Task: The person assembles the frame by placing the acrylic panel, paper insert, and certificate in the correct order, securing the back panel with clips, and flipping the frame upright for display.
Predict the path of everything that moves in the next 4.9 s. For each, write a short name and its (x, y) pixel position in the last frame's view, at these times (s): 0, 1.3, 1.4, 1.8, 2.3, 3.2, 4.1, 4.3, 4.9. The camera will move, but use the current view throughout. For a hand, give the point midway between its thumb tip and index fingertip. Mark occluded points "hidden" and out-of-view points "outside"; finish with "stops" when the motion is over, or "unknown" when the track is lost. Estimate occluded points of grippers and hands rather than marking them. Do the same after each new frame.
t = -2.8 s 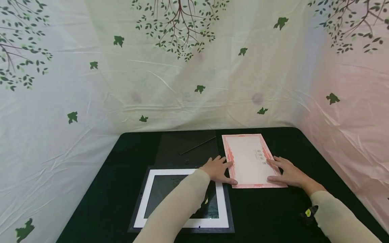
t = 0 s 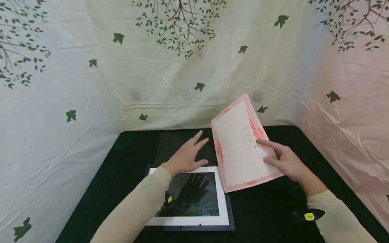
pink-bordered certificate: (242, 145) (233, 178) (232, 178) (231, 177) (226, 178) (215, 168) (199, 156) (195, 155) (189, 153)
left hand: (209, 150) (210, 152) (209, 152) (201, 153) (198, 159) (185, 156) (166, 151) (163, 151) (164, 146)
right hand: (261, 149) (251, 165) (251, 165) (251, 164) (245, 165) (253, 152) (234, 154) (229, 154) (215, 149)

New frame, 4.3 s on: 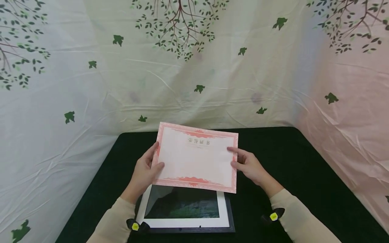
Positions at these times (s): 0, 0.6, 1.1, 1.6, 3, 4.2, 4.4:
pink-bordered certificate: (195, 157) (189, 154) (198, 178) (198, 168) (192, 145) (188, 162) (184, 166)
left hand: (163, 152) (164, 147) (186, 150) (192, 156) (175, 150) (152, 161) (149, 163)
right hand: (229, 155) (215, 150) (189, 151) (197, 152) (216, 138) (221, 159) (220, 163)

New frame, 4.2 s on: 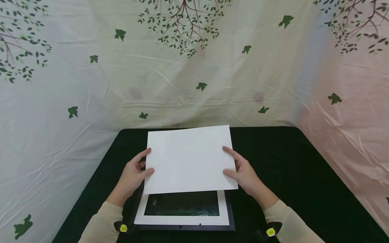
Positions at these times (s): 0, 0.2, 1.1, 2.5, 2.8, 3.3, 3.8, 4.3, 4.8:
pink-bordered certificate: (190, 160) (186, 164) (183, 180) (184, 192) stops
left hand: (154, 158) (151, 161) (150, 174) (151, 186) (151, 187) (161, 180) (162, 184) unknown
right hand: (223, 158) (222, 161) (217, 175) (218, 187) (218, 187) (217, 172) (217, 174) (217, 178) (217, 179)

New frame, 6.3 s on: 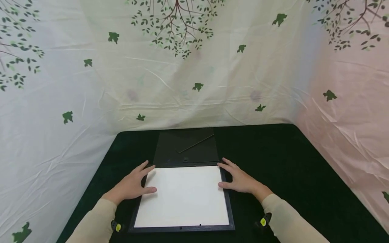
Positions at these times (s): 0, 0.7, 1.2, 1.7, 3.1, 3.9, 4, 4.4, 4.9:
left hand: (157, 178) (159, 159) (163, 160) (164, 162) (158, 154) (156, 153) (156, 152) (156, 149) (155, 149)
right hand: (218, 174) (219, 155) (215, 153) (212, 154) (215, 150) (217, 151) (218, 150) (219, 150) (220, 148)

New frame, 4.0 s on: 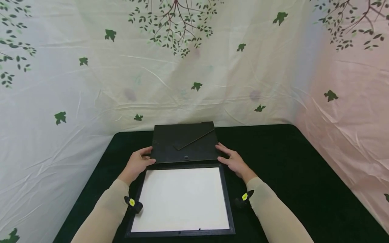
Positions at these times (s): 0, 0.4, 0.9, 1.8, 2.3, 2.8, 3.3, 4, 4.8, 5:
black frame back panel: (184, 142) (184, 141) (183, 143) (192, 146) (195, 143) (192, 137) (187, 137) (179, 135) (193, 152) (193, 152)
left hand: (154, 153) (154, 151) (153, 151) (153, 151) (152, 147) (167, 149) (174, 152) (166, 149) (170, 155) (169, 153)
right hand: (217, 151) (219, 151) (220, 149) (221, 149) (222, 149) (216, 145) (208, 148) (213, 146) (214, 157) (213, 158)

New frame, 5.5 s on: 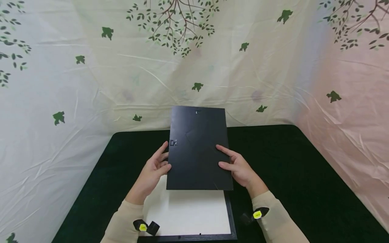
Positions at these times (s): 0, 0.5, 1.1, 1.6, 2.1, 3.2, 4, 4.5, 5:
black frame back panel: (199, 146) (209, 132) (198, 137) (194, 137) (193, 143) (192, 157) (186, 176) (181, 184) (182, 188)
left hand: (169, 153) (178, 155) (188, 161) (180, 157) (160, 152) (153, 156) (148, 172) (145, 178) (146, 182)
right hand: (218, 155) (223, 145) (207, 154) (210, 152) (236, 140) (225, 151) (220, 166) (219, 170) (217, 175)

